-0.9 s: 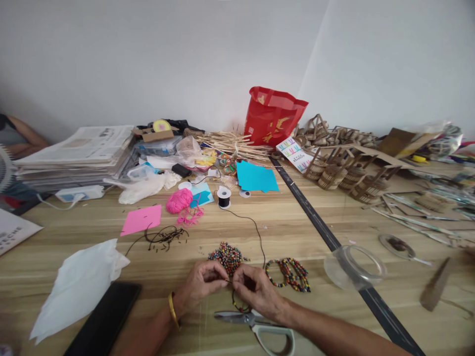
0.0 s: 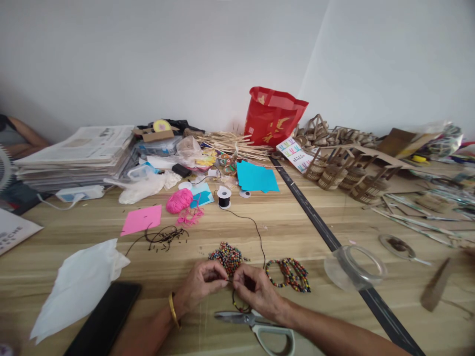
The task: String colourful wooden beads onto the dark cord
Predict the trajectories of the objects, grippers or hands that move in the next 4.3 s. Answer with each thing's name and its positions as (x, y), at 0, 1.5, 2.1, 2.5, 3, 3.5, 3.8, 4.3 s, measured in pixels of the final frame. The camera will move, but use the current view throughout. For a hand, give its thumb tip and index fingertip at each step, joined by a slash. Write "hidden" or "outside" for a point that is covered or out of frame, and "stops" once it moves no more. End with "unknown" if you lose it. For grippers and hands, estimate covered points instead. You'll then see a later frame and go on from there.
left hand: (230, 286)/(225, 282) (232, 286)/(229, 286) (230, 282)/(228, 290) (224, 271)/(221, 280) (230, 279)/(225, 293) (229, 278)/(223, 290) (232, 279)/(226, 293) (228, 271)/(223, 284)
right hand: (234, 284)/(235, 290) (231, 283)/(235, 288) (230, 282)/(234, 289) (235, 278)/(238, 285) (236, 285)/(237, 290) (235, 284)/(237, 289) (235, 285)/(235, 290) (233, 285)/(235, 277)

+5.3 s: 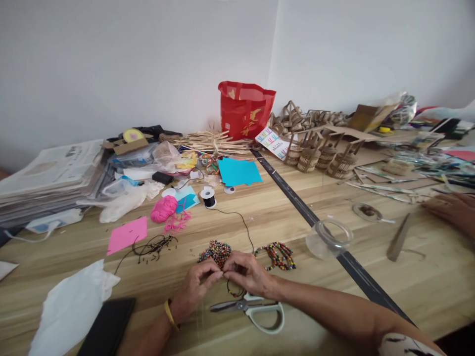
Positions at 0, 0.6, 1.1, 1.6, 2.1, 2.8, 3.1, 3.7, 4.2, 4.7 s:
left hand: (222, 273)/(220, 284) (224, 263)/(222, 274) (220, 260)/(219, 271) (224, 268)/(223, 277) (224, 272)/(222, 276) (225, 272)/(223, 281) (224, 274)/(226, 274) (224, 276)/(220, 273) stops
right hand: (224, 274)/(225, 277) (228, 262)/(230, 269) (229, 260)/(230, 266) (226, 266)/(226, 270) (228, 265)/(229, 271) (226, 269)/(227, 274) (229, 265)/(230, 271) (227, 267)/(229, 273) stops

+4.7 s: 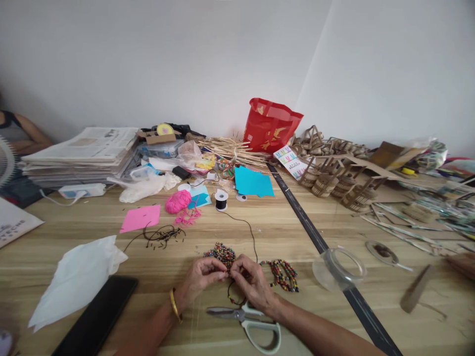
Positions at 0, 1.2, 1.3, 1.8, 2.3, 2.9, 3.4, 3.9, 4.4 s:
left hand: (228, 276)/(226, 273) (228, 278)/(227, 275) (228, 278)/(226, 275) (229, 280)/(224, 277) (228, 277)/(225, 282) (229, 277)/(225, 281) (227, 275)/(223, 279) (222, 270)/(222, 276) (218, 275)/(221, 280)
right hand: (232, 271)/(232, 277) (230, 273)/(230, 279) (229, 275)/(230, 280) (226, 279)/(232, 281) (228, 284)/(231, 287) (227, 280)/(228, 284) (227, 278)/(226, 282) (230, 271)/(231, 278) (230, 271)/(232, 276)

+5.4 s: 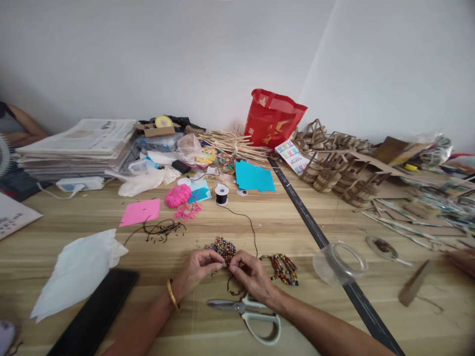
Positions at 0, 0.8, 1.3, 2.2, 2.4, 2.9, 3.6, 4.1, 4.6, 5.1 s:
left hand: (225, 268)/(223, 264) (225, 268)/(223, 266) (225, 269)/(223, 266) (226, 270)/(222, 267) (227, 271)/(222, 268) (227, 272)/(222, 269) (222, 263)/(222, 265) (227, 269)/(226, 275) stops

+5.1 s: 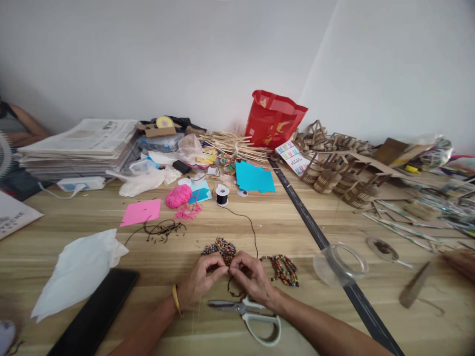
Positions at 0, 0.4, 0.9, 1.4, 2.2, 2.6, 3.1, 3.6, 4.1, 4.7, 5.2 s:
left hand: (229, 268)/(224, 278) (225, 261)/(221, 272) (229, 268)/(225, 278) (229, 269)/(226, 278) (227, 268)/(229, 263) (229, 272)/(224, 269) (229, 272)/(224, 269) (230, 273)/(225, 269) (229, 273)/(224, 269) (229, 274)/(225, 271) (230, 274)/(227, 273)

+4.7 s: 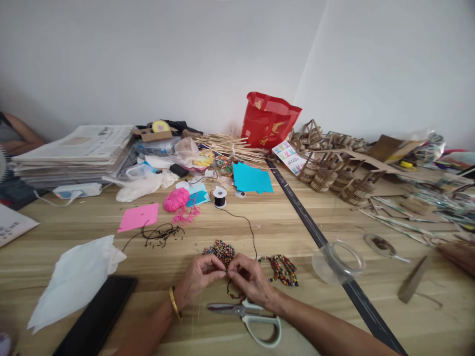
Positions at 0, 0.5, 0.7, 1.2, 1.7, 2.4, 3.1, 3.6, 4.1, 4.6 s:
left hand: (228, 276)/(224, 273) (228, 277)/(225, 275) (227, 276)/(225, 275) (227, 276)/(222, 273) (228, 278)/(222, 278) (228, 276)/(222, 278) (227, 274)/(222, 277) (227, 273)/(222, 276) (228, 274)/(223, 278) (219, 270)/(219, 272)
right hand: (228, 272)/(229, 278) (228, 273)/(229, 277) (226, 274)/(232, 276) (226, 276)/(229, 278) (225, 281)/(229, 280) (226, 281)/(231, 280) (224, 280)/(227, 282) (225, 276)/(226, 279) (226, 274)/(226, 277) (230, 268)/(231, 272)

